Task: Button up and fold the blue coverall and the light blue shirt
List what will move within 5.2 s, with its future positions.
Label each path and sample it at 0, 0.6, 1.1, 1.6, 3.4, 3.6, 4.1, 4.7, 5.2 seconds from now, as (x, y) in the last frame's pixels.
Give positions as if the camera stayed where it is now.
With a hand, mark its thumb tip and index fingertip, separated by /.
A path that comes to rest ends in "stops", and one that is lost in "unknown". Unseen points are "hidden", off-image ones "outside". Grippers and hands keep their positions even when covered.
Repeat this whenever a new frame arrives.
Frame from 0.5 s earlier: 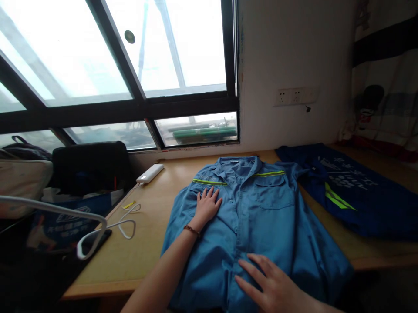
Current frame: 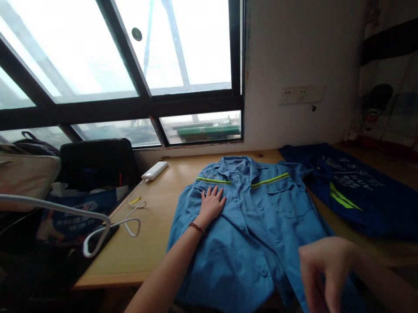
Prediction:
light blue shirt with neon stripe: (251, 228) (250, 226) (248, 224) (244, 220) stops
left hand: (226, 198)/(224, 189) (225, 205)/(224, 194) (234, 182)/(237, 180) (236, 184)/(235, 171) (239, 177)/(235, 178) stops
right hand: (327, 306)/(308, 303) (248, 172)/(245, 172) (245, 191)/(247, 187) (242, 175)/(240, 176) (248, 169)/(245, 174) (247, 170)/(244, 174) unknown

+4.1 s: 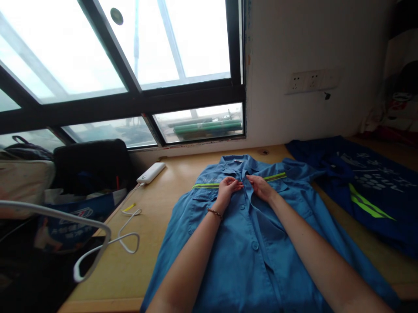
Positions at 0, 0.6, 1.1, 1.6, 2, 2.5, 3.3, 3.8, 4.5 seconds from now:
left hand: (238, 180)/(236, 181) (237, 181)/(236, 181) (239, 181)/(238, 181) (238, 180)/(237, 180) (238, 181)/(237, 181) (237, 181)/(235, 183) (235, 181)/(228, 179) (238, 182)/(233, 177) (238, 174)/(236, 169)

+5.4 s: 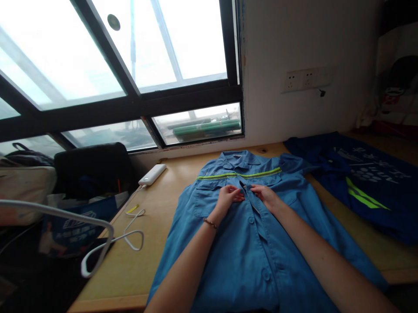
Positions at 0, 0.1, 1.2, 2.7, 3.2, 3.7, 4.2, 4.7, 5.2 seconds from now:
left hand: (242, 190)/(239, 191) (242, 190)/(239, 190) (242, 189)/(240, 190) (244, 191)/(236, 187) (241, 182)/(236, 179) (244, 187)/(241, 178) (250, 204)/(245, 204) (247, 201)/(244, 200) (246, 201)/(244, 200)
right hand: (251, 191)/(245, 187) (250, 192)/(245, 187) (247, 188)/(244, 192) (243, 204)/(243, 191) (255, 205)/(251, 202) (260, 197)/(253, 194) (258, 200)/(252, 197) (257, 201)/(250, 197) (254, 197)/(250, 198)

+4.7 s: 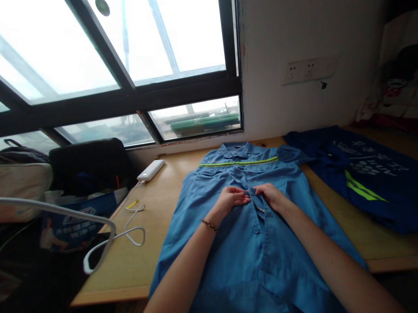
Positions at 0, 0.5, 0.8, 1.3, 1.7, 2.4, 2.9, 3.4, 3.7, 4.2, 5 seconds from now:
light blue shirt with neon stripe: (251, 215) (252, 215) (251, 216) (251, 216) (251, 216) (251, 215) (246, 202) (247, 201) (248, 203) stops
left hand: (246, 195)/(244, 193) (246, 195)/(244, 194) (246, 193)/(245, 194) (245, 192)/(240, 190) (245, 193)/(236, 188) (248, 193)/(240, 188) (242, 177)/(238, 173) (244, 184)/(241, 176) (247, 196)/(249, 194) (245, 199)/(244, 198) (246, 194)/(244, 192)
right hand: (256, 195)/(249, 191) (254, 190)/(250, 192) (249, 194)/(247, 193) (246, 196)/(246, 194) (246, 197)/(244, 191) (250, 196)/(247, 188) (250, 205)/(251, 188) (255, 186)/(252, 180) (252, 193)/(252, 194) (244, 208)/(251, 196) (259, 191)/(252, 188)

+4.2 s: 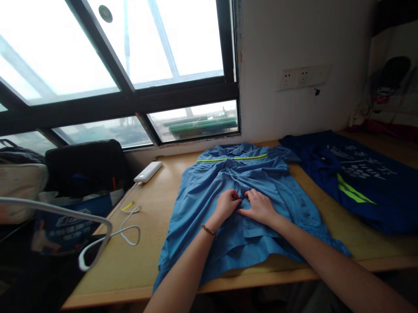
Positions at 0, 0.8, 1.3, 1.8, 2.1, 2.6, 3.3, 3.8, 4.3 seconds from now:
left hand: (240, 201)/(239, 200) (241, 196)/(239, 194) (241, 195)/(238, 194) (242, 195)/(238, 195) (244, 192)/(241, 194) (238, 194)/(233, 192) (236, 194)/(229, 191) stops
right hand: (239, 210)/(246, 198) (253, 193)/(246, 191) (251, 195)/(244, 191) (248, 191)/(245, 193) (243, 197)/(245, 197) (241, 202)/(239, 193) (240, 203)/(239, 188) stops

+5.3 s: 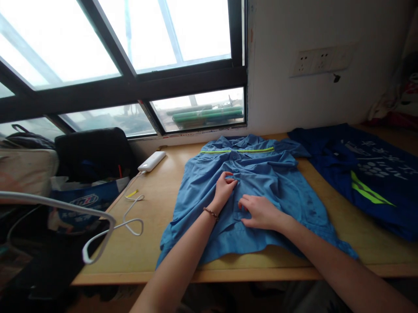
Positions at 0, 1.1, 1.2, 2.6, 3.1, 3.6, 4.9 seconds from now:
left hand: (238, 182)/(234, 176) (244, 194)/(240, 173) (246, 196)/(240, 173) (248, 188)/(245, 189) (248, 188)/(245, 188) (249, 186)/(246, 190) (246, 191)/(243, 187)
right hand: (244, 221)/(243, 211) (253, 189)/(256, 192) (261, 180)/(262, 181) (254, 181)/(253, 178) (253, 184)/(252, 178) (248, 191)/(248, 181) (249, 190)/(243, 183)

